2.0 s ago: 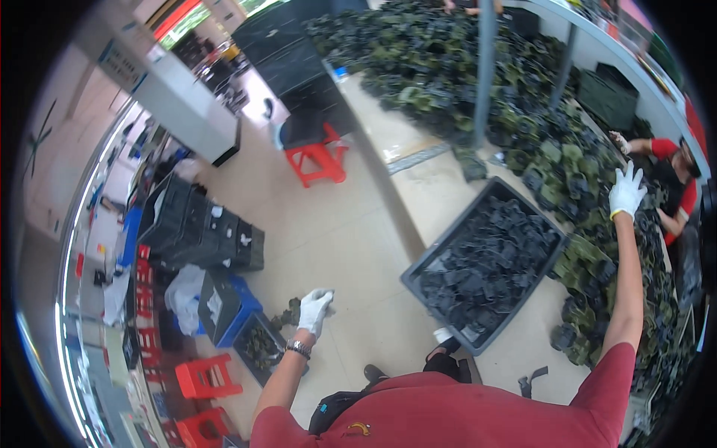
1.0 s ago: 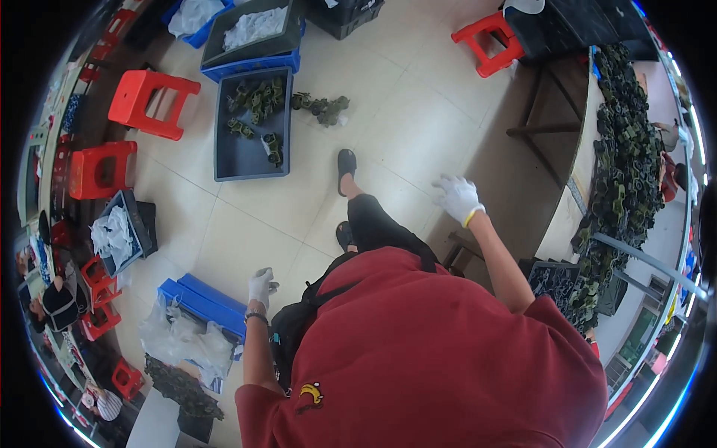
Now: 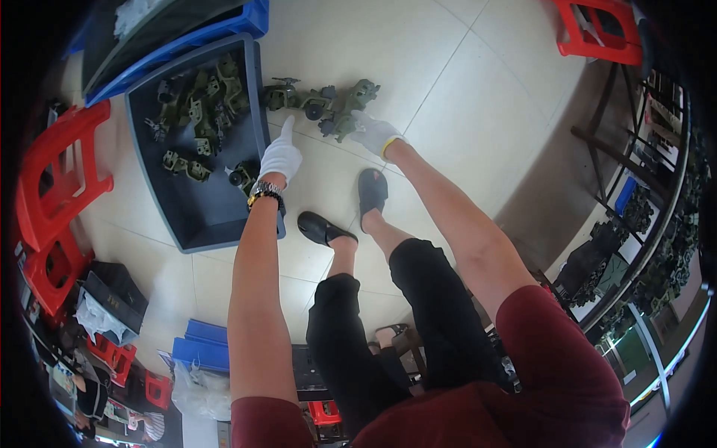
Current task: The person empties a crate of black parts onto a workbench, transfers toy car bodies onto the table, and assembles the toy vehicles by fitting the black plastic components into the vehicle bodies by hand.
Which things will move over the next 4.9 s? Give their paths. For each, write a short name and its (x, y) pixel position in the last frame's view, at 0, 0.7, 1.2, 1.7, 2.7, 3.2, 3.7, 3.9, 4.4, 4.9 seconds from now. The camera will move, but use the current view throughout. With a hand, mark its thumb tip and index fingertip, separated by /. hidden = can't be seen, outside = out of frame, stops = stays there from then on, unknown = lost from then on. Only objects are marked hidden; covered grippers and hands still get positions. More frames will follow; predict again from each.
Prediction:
bunch of green toy car bodies: (322, 105) (338, 131) (269, 181) hidden hidden hidden hidden hidden hidden hidden
deep black plastic crate: (310, 370) (310, 370) (310, 370) (310, 370) (310, 370) (310, 370) (310, 370) (310, 370) (299, 392) (275, 371)
left hand: (291, 150)/(288, 114) (321, 155)/(317, 137) (286, 224)/(257, 201) (287, 350)/(274, 332) (436, 378)/(432, 372) (443, 380)/(441, 375) (401, 402)/(401, 396) (388, 398)/(388, 392) (378, 414)/(379, 408) (395, 409)/(397, 403)
right hand: (352, 135)/(355, 111) (361, 137)/(367, 139) (312, 176)/(317, 161) (411, 199)/(415, 185) (358, 320)/(355, 305) (334, 370)/(333, 359) (262, 372)/(263, 365) (243, 402)/(242, 393) (233, 359)/(227, 352) (309, 418)/(307, 414)

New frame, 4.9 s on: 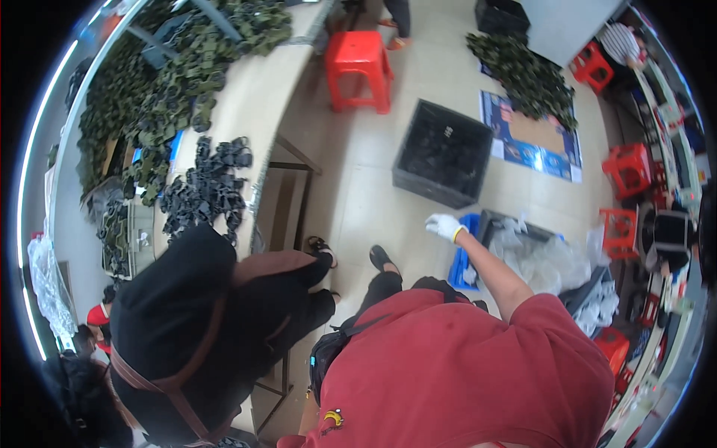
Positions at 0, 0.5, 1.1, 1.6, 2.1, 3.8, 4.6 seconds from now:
green toy car body: hidden hidden (256, 31) (256, 31) (256, 31) (258, 37) (203, 121)
left hand: (319, 355)/(316, 348) (329, 311)/(326, 308) (163, 185)/(165, 184) (244, 167)/(247, 173) (173, 142)/(168, 142) (174, 125)/(159, 139) (212, 126)/(214, 137)
right hand: (429, 227)/(429, 224) (464, 207)/(469, 209) (381, 133)/(384, 134) outside outside (287, 40)/(277, 32) (179, 111)/(163, 122)

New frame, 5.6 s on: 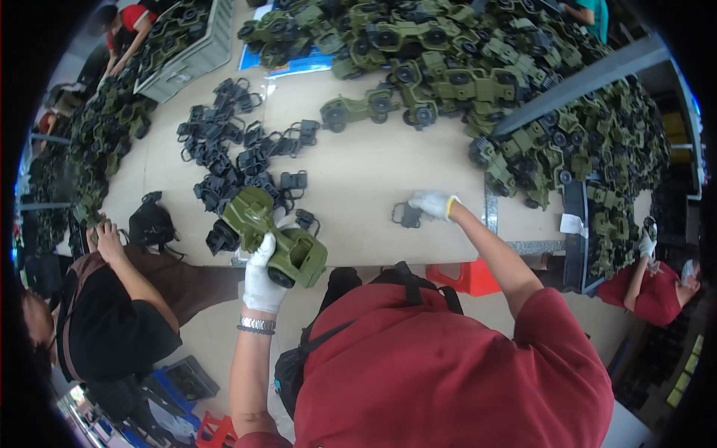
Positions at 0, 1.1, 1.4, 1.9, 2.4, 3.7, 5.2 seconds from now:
green toy car body: (274, 237) (330, 201) (330, 189) (324, 183) (363, 212) (395, 215) (395, 215)
green toy car body: (356, 110) (356, 110) (356, 110) (356, 110) (356, 110) (336, 177) (364, 217)
black plastic seat frame: (407, 214) (393, 222) (396, 211) (380, 182) (393, 194) (395, 238) (395, 238)
black plastic seat frame: hidden hidden hidden hidden hidden (349, 128) (363, 190)
left hand: (268, 236)/(277, 221) (360, 206)/(351, 183) (367, 194)/(357, 177) (327, 168)/(342, 163) (358, 200)/(379, 191) (290, 169)/(338, 180) (343, 221)/(333, 215)
right hand: (408, 206)/(413, 205) (396, 249)/(393, 192) (400, 239)/(394, 183) (389, 235)/(387, 151) (381, 225)/(403, 181) (361, 174)/(355, 169) (404, 119)/(424, 100)

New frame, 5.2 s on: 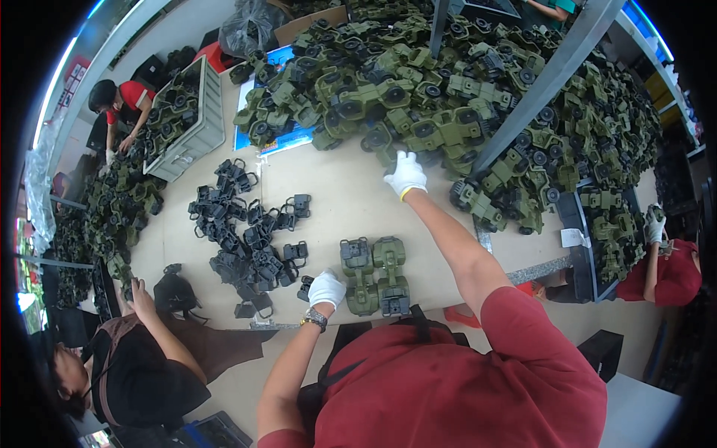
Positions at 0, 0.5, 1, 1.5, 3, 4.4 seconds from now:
green toy car body: (384, 148) (294, 244) (276, 318) (282, 307) (353, 276) (426, 275)
black plastic seat frame: (299, 206) (299, 206) (294, 211) (313, 188) (412, 275) (457, 267)
left hand: (344, 282)/(335, 277) (299, 243)/(312, 233) (269, 315)/(281, 304) (266, 302)/(284, 293) (359, 274)/(347, 249) (398, 253)/(421, 250)
right hand: (384, 179)/(399, 157) (329, 276)/(321, 261) (310, 206)/(296, 199) (312, 204)/(308, 189) (419, 301)/(408, 256) (431, 310)/(458, 258)

